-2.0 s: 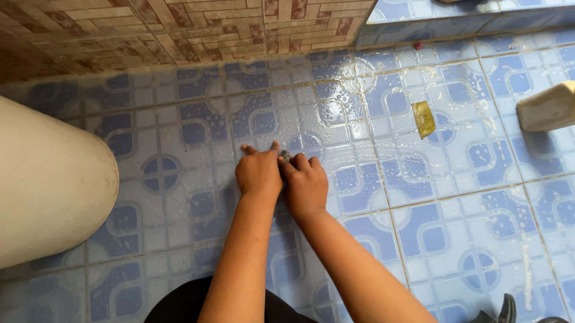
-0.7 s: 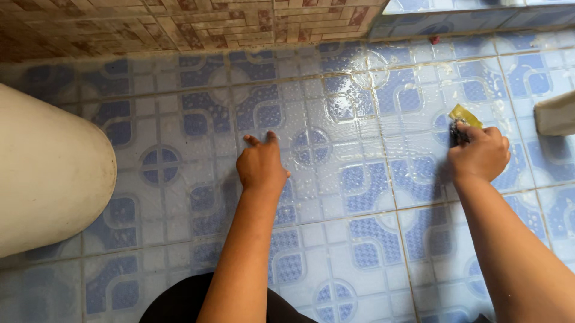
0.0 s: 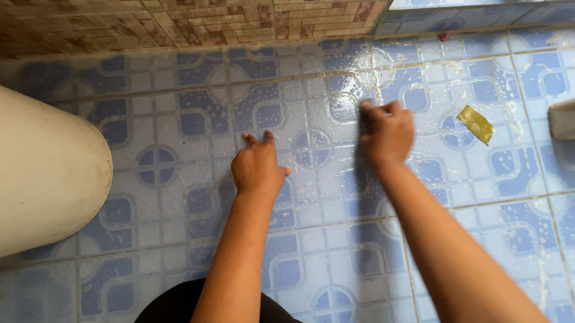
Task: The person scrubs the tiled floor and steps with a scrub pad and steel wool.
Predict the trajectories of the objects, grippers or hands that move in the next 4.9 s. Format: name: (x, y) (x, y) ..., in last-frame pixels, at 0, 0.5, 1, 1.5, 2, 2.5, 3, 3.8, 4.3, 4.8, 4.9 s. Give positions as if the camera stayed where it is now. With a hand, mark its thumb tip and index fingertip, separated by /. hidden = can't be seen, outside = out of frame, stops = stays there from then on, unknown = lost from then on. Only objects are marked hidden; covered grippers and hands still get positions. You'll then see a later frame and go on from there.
steel wool scourer: (367, 115) (390, 117) (373, 165) (272, 217) (404, 172) (279, 212) (390, 170) (326, 163) (326, 136) (300, 175) (307, 160)
left hand: (286, 174)/(265, 129) (290, 162)/(267, 131) (290, 161)/(267, 129) (291, 158)/(269, 134) (288, 158)/(266, 136) (287, 158)/(266, 133) (288, 156)/(265, 136) (274, 150)/(250, 131) (261, 146)/(236, 127) (260, 146)/(237, 124) (258, 143)/(240, 128)
right hand: (366, 120)/(360, 112) (394, 128)/(391, 115) (370, 173)/(377, 170) (279, 241)/(268, 226) (402, 178)/(400, 169) (290, 225)/(281, 209) (379, 174)/(382, 168) (333, 173)/(324, 161) (329, 139)/(323, 131) (304, 180)/(305, 175) (308, 164)/(308, 160)

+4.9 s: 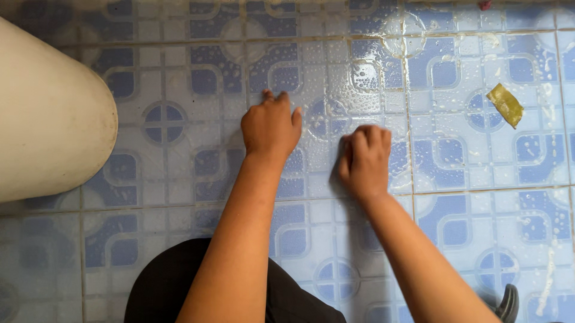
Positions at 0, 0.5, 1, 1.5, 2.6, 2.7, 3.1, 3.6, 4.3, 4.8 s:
steel wool scourer: (347, 141) (491, 120) (427, 133) (475, 139) (496, 111) (547, 115) (445, 109) outside (552, 93) (427, 63)
small pink scrap: (485, 5) (485, 5) (485, 5) (485, 5) (485, 5) (485, 5) (485, 5) (485, 5) (485, 5) (539, 51)
left hand: (299, 117)/(282, 100) (354, 135)/(342, 99) (385, 144)/(382, 102) (388, 141)/(387, 97) (391, 138)/(394, 101) stops
right hand: (347, 145)/(348, 141) (485, 120)/(483, 119) (430, 139)/(429, 132) (460, 151)/(468, 128) (494, 125)/(495, 116) (541, 130)/(545, 119) (446, 124)/(450, 108) outside (546, 106)/(549, 89) (431, 91)/(435, 67)

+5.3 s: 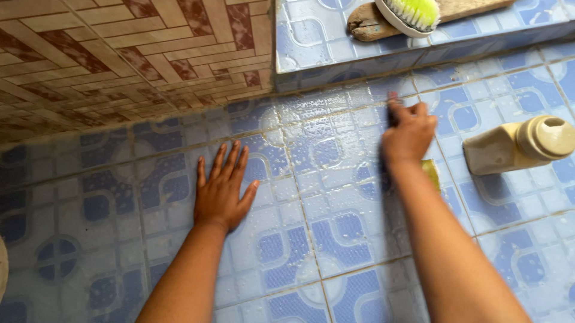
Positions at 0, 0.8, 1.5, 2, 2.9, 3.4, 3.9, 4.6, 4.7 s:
steel wool scourer: (394, 111) (407, 146) (434, 176) (443, 197) (401, 147) (564, 213) (514, 197) (474, 190) (479, 190)
yellow-green scrub pad: (431, 174) (431, 174) (431, 174) (431, 174) (372, 153) (317, 156) stops
small pink scrap: (393, 95) (404, 131) (428, 164) (429, 184) (402, 140) (555, 200) (506, 189) (481, 180) (484, 181)
left hand: (256, 183)/(246, 147) (262, 188)/(248, 154) (344, 192)/(336, 161) (348, 195)/(340, 161) (349, 195)/(342, 161) (352, 199)/(346, 164) (445, 227)/(454, 193) stops
right hand: (396, 129)/(387, 107) (402, 162)/(397, 140) (436, 189)/(434, 172) (439, 216)/(433, 190) (403, 163)/(400, 144) (558, 214)/(559, 204) (517, 212)/(523, 199) (464, 210)/(473, 186) (473, 216)/(478, 190)

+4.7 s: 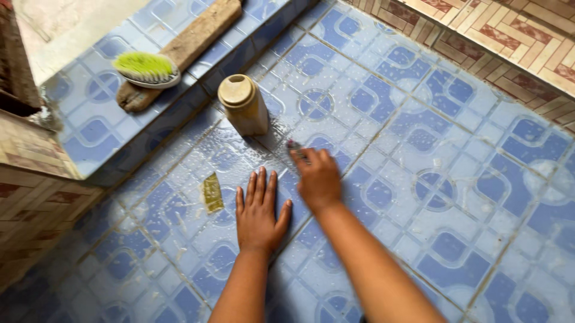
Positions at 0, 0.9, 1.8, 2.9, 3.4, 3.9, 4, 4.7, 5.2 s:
steel wool scourer: (297, 151) (223, 185) (206, 154) (118, 195) (178, 134) (244, 152) (267, 146) (221, 128) (237, 111)
beige plastic bottle: (243, 106) (243, 106) (243, 106) (243, 106) (243, 106) (243, 106) (243, 106) (179, 123) (115, 176)
small pink scrap: (290, 144) (210, 181) (194, 152) (116, 191) (167, 134) (231, 150) (254, 141) (236, 122) (223, 109)
left hand: (286, 203)/(271, 171) (177, 240)/(163, 209) (169, 237)/(148, 208) (171, 242)/(142, 210) (171, 235)/(136, 208) (169, 236)/(136, 209) (168, 235)/(135, 208) (170, 232)/(136, 204) (171, 231)/(135, 205)
right hand: (309, 173)/(297, 152) (241, 202)/(220, 185) (214, 172)/(198, 157) (137, 201)/(119, 193) (191, 153)/(170, 141) (257, 167)/(238, 150) (277, 158)/(259, 142) (226, 130)/(217, 126) (246, 117)/(224, 110)

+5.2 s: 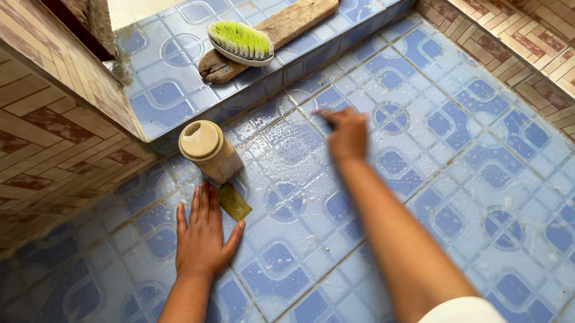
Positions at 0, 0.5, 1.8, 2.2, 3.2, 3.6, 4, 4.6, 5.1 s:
steel wool scourer: (330, 118) (381, 152) (461, 187) (424, 177) (457, 170) (459, 172) (464, 168) (404, 162) (564, 221)
small pink scrap: (316, 112) (376, 144) (452, 174) (417, 169) (440, 163) (440, 166) (447, 164) (392, 153) (559, 207)
left hand: (240, 222)/(210, 186) (240, 221)/(210, 186) (240, 224)/(209, 189) (333, 215)/(325, 178) (365, 206)/(351, 167) stops
right hand: (336, 126)/(317, 114) (387, 169)/(377, 149) (464, 201)/(459, 182) (438, 197)/(427, 175) (461, 182)/(448, 168) (463, 185)/(448, 170) (464, 184)/(448, 168) (408, 181)/(399, 158) (558, 232)/(553, 214)

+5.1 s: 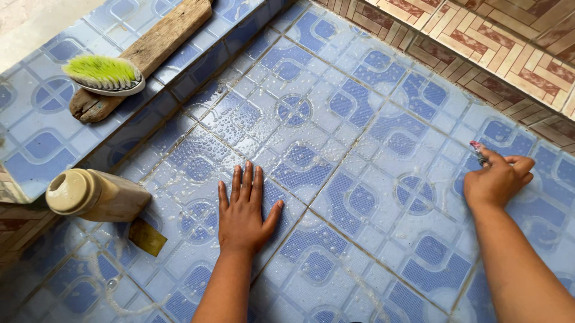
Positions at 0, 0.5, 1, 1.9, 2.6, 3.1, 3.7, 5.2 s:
steel wool scourer: (482, 156) (277, 135) (452, 120) (296, 96) (276, 90) (287, 45) (338, 67) (129, 267)
small pink scrap: (474, 144) (265, 131) (442, 109) (284, 93) (266, 85) (278, 44) hidden (122, 261)
left hand: (279, 201)/(257, 166) (275, 185)/(251, 151) (273, 177)/(245, 145) (276, 170)/(244, 136) (270, 147)/(232, 118) (271, 141)/(230, 113) (267, 142)/(227, 113) (142, 302)/(106, 282)
right hand: (480, 169)/(471, 153) (290, 152)/(273, 130) (452, 131)/(438, 115) (301, 98)/(285, 93) (287, 97)/(271, 89) (292, 48)/(287, 47) (344, 77)/(334, 69) (145, 277)/(123, 269)

